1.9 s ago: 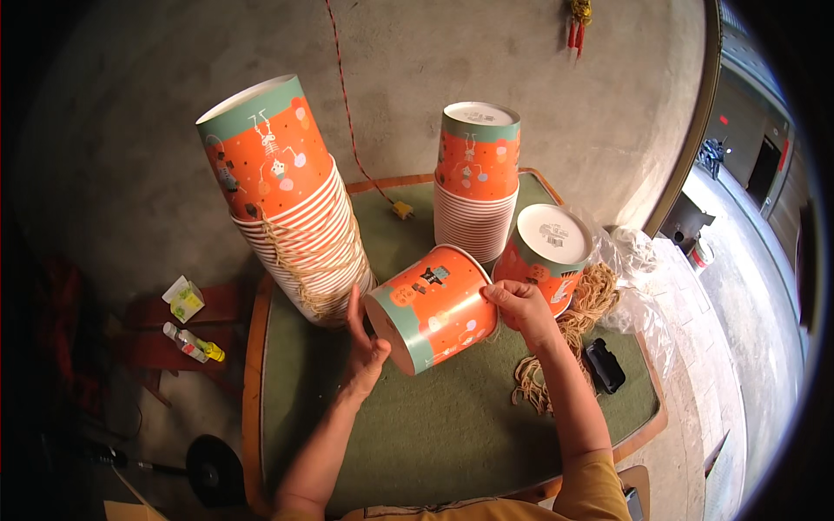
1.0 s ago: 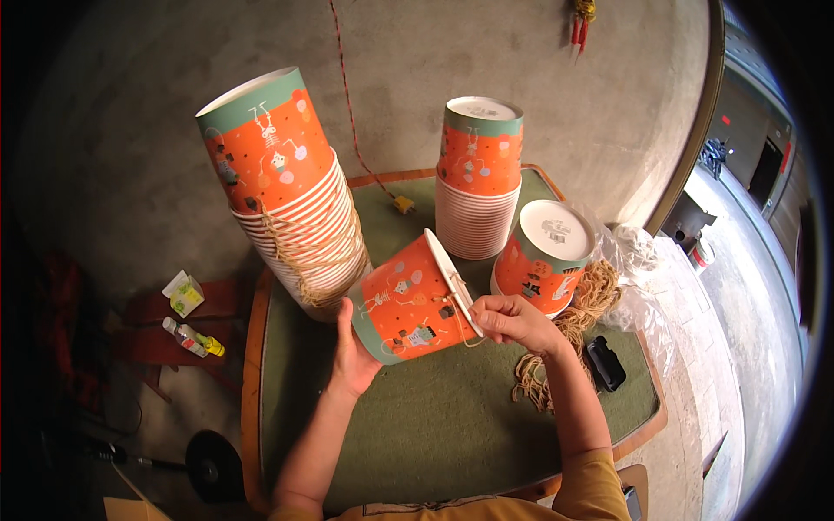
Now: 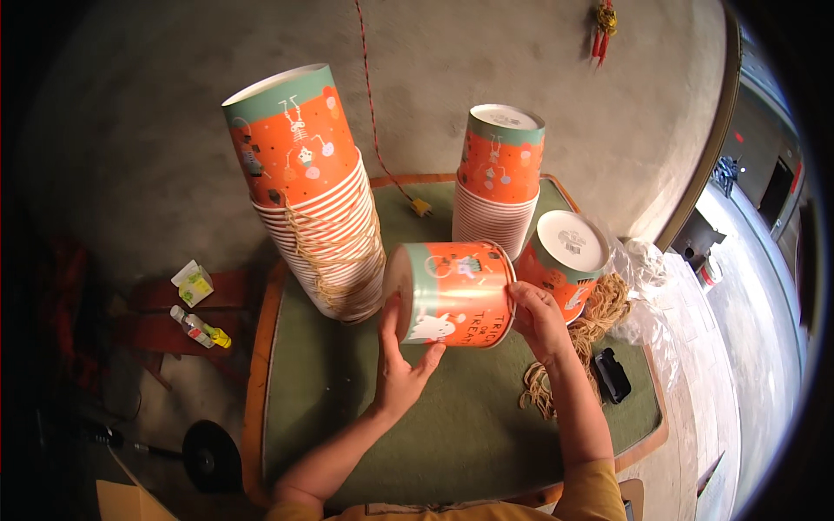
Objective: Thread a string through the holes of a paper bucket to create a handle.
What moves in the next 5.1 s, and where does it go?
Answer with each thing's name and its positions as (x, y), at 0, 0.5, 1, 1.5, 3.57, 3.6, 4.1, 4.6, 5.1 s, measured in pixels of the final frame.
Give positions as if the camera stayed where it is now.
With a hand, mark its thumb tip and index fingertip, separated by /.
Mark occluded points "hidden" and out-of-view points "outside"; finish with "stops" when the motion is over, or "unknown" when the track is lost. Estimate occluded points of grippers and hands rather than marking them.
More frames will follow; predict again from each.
orange paper bucket with twine handle: (451, 294) (430, 297) (429, 300) (431, 310) (444, 319) (443, 318) (441, 319) (438, 307) (444, 286)
left hand: (437, 343)/(401, 303) (440, 355)/(448, 338) (411, 332)/(396, 306) (379, 313)/(379, 295) (380, 316)/(399, 307) (380, 316)/(399, 306) (379, 319)/(397, 310) (386, 322)/(387, 308) (334, 411)/(352, 416)
right hand: (516, 284)/(509, 298) (495, 296)/(494, 311) (495, 298)/(493, 316) (500, 289)/(494, 309) (523, 276)/(517, 287) (524, 274)/(518, 287) (503, 289)/(498, 298) (493, 295)/(491, 304) (489, 299)/(480, 298)

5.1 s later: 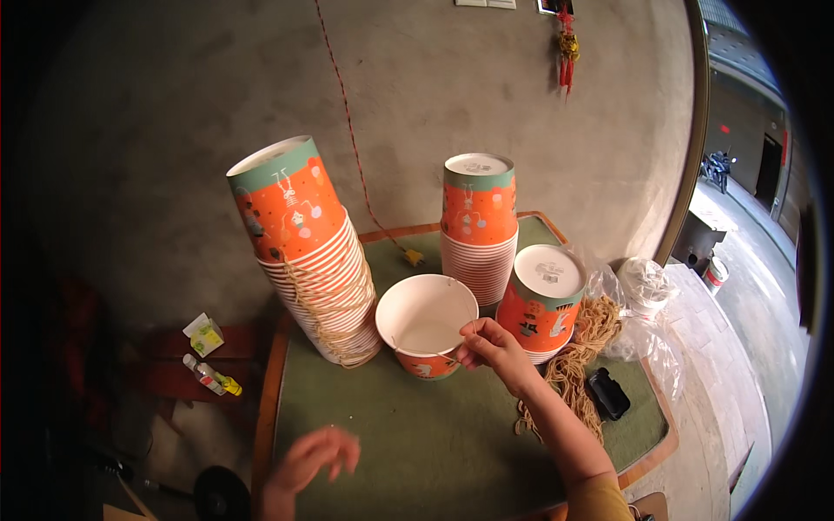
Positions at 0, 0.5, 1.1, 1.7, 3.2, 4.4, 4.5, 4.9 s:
orange paper bucket with twine handle: (427, 326) (422, 325) (421, 323) (422, 324) (435, 325) (422, 339) (419, 349) (410, 364)
left hand: (332, 444)/(350, 448) outside outside outside (400, 362)/(384, 326) (416, 377)/(348, 318) (390, 368)/(355, 324) (376, 372)/(350, 327)
right hand: (470, 333)/(463, 334) (467, 330)/(460, 328) (459, 336)/(451, 334) (460, 335)/(450, 325) (450, 338)/(450, 332) (483, 299)/(464, 298) (477, 299)/(457, 301) (459, 314)/(443, 320)

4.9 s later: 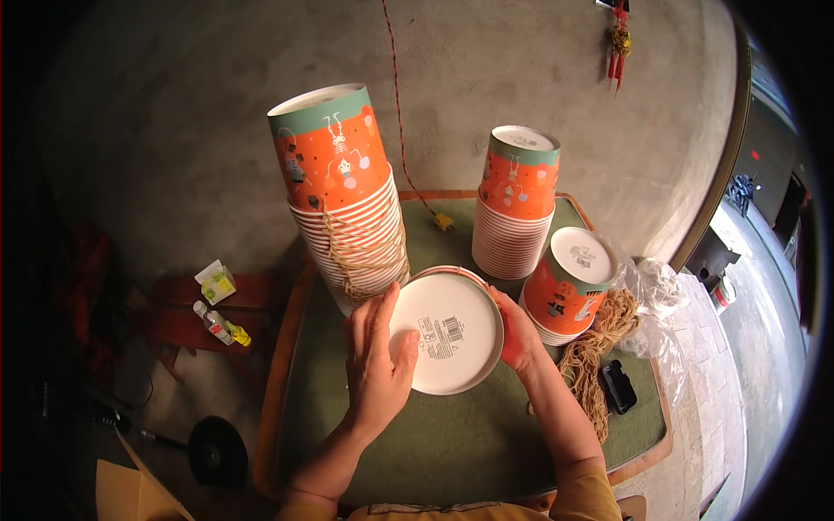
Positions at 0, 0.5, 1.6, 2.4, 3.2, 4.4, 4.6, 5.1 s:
orange paper bucket with twine handle: (443, 331) (441, 331) (446, 282) (374, 56) (323, 119) (327, 137) stops
left hand: (412, 336)/(394, 287) (431, 345)/(390, 288) (447, 359)/(355, 292) (380, 78)/(286, 7) (321, 117)/(256, 103) (337, 142)/(265, 127) (331, 147)/(264, 130) (443, 322)/(437, 289)
right hand: (494, 285)/(477, 290) (491, 287)/(478, 291) (504, 279)/(466, 287) (471, 306)/(458, 315) (462, 313)/(448, 323) (461, 314)/(447, 323) (460, 315)/(447, 325) (548, 274)/(557, 261)

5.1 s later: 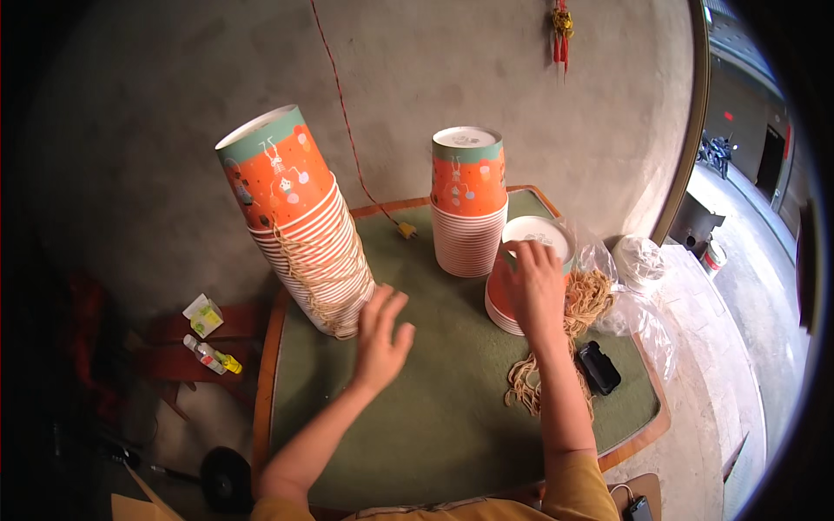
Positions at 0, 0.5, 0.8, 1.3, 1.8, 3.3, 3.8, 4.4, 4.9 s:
orange paper bucket: (526, 268) (526, 268) (528, 268) (526, 263) (553, 217) (378, 342) (387, 339) stops
piece of tan twine: hidden hidden hidden hidden hidden hidden hidden (519, 359) (429, 388)
left hand: (407, 327)/(396, 297) (501, 343)/(485, 308) (500, 339)/(486, 307) (498, 339)/(488, 308) (497, 340)/(488, 311) (355, 391)/(320, 342) (346, 368)/(319, 338) (417, 407)/(404, 398) (415, 417)/(424, 406)
right hand: (502, 267)/(509, 254) (518, 263)/(524, 257) (517, 261)/(521, 257) (511, 261)/(514, 258) (609, 264)/(615, 260) (431, 375)/(434, 377) (543, 345)/(539, 336) (480, 395)/(479, 384) (452, 382)/(448, 373)

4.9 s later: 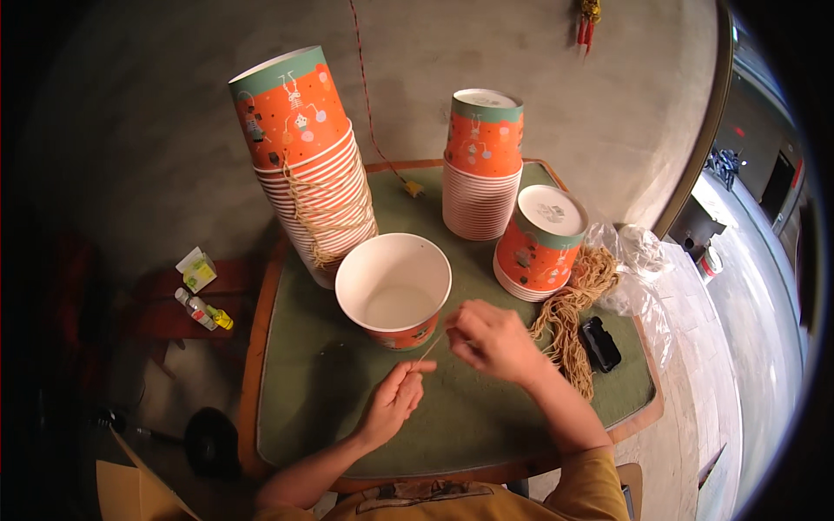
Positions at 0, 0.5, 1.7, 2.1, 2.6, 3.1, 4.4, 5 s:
orange paper bucket: (394, 289) (394, 289) (386, 270) (389, 268) (390, 269) (390, 269) (375, 284) (382, 311)
piece of tan twine: (433, 345) (417, 378) (414, 293) (422, 289) (423, 292) (422, 293) (429, 301) (464, 345)
left hand: (415, 377)/(425, 365) (409, 387)/(404, 384) (391, 294)/(396, 280) (399, 295)/(408, 275) (402, 298)/(412, 272) (404, 298)/(412, 273) (412, 314)/(412, 311) (431, 325)/(423, 323)
right hand: (457, 340)/(455, 329) (429, 374)/(418, 342) (427, 301)/(433, 300) (432, 297)/(441, 296) (431, 301)/(442, 298) (433, 303)/(445, 300) (426, 317)/(439, 307) (441, 307)/(451, 316)

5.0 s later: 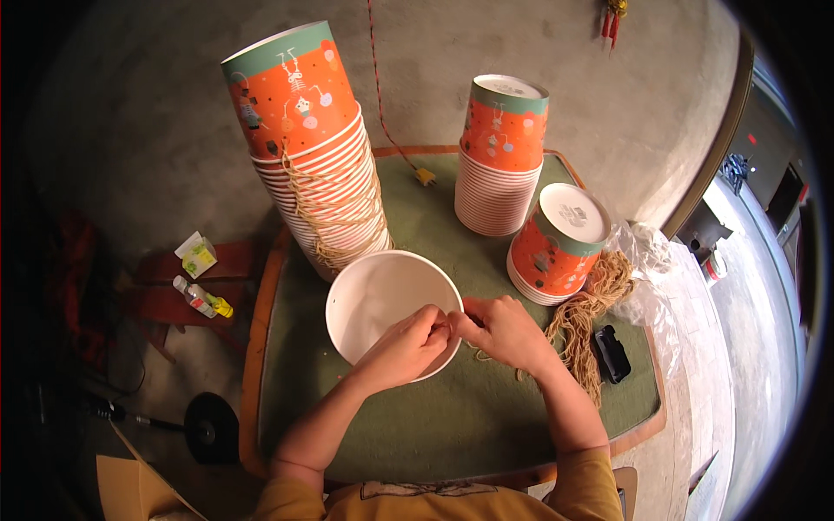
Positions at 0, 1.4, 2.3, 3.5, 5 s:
orange paper bucket: (394, 314) (404, 326) (407, 323) (410, 320) (423, 311)
piece of tan twine: (477, 354) (494, 342) stops
left hand: (444, 331)/(435, 328) (439, 344)/(440, 335) (453, 356)/(450, 335) (453, 355)/(445, 348) (450, 352)/(449, 349)
right hand: (456, 315)/(466, 323) (461, 355)/(466, 343) (456, 354)/(458, 349) (458, 357)/(456, 351) (466, 361)/(467, 342)

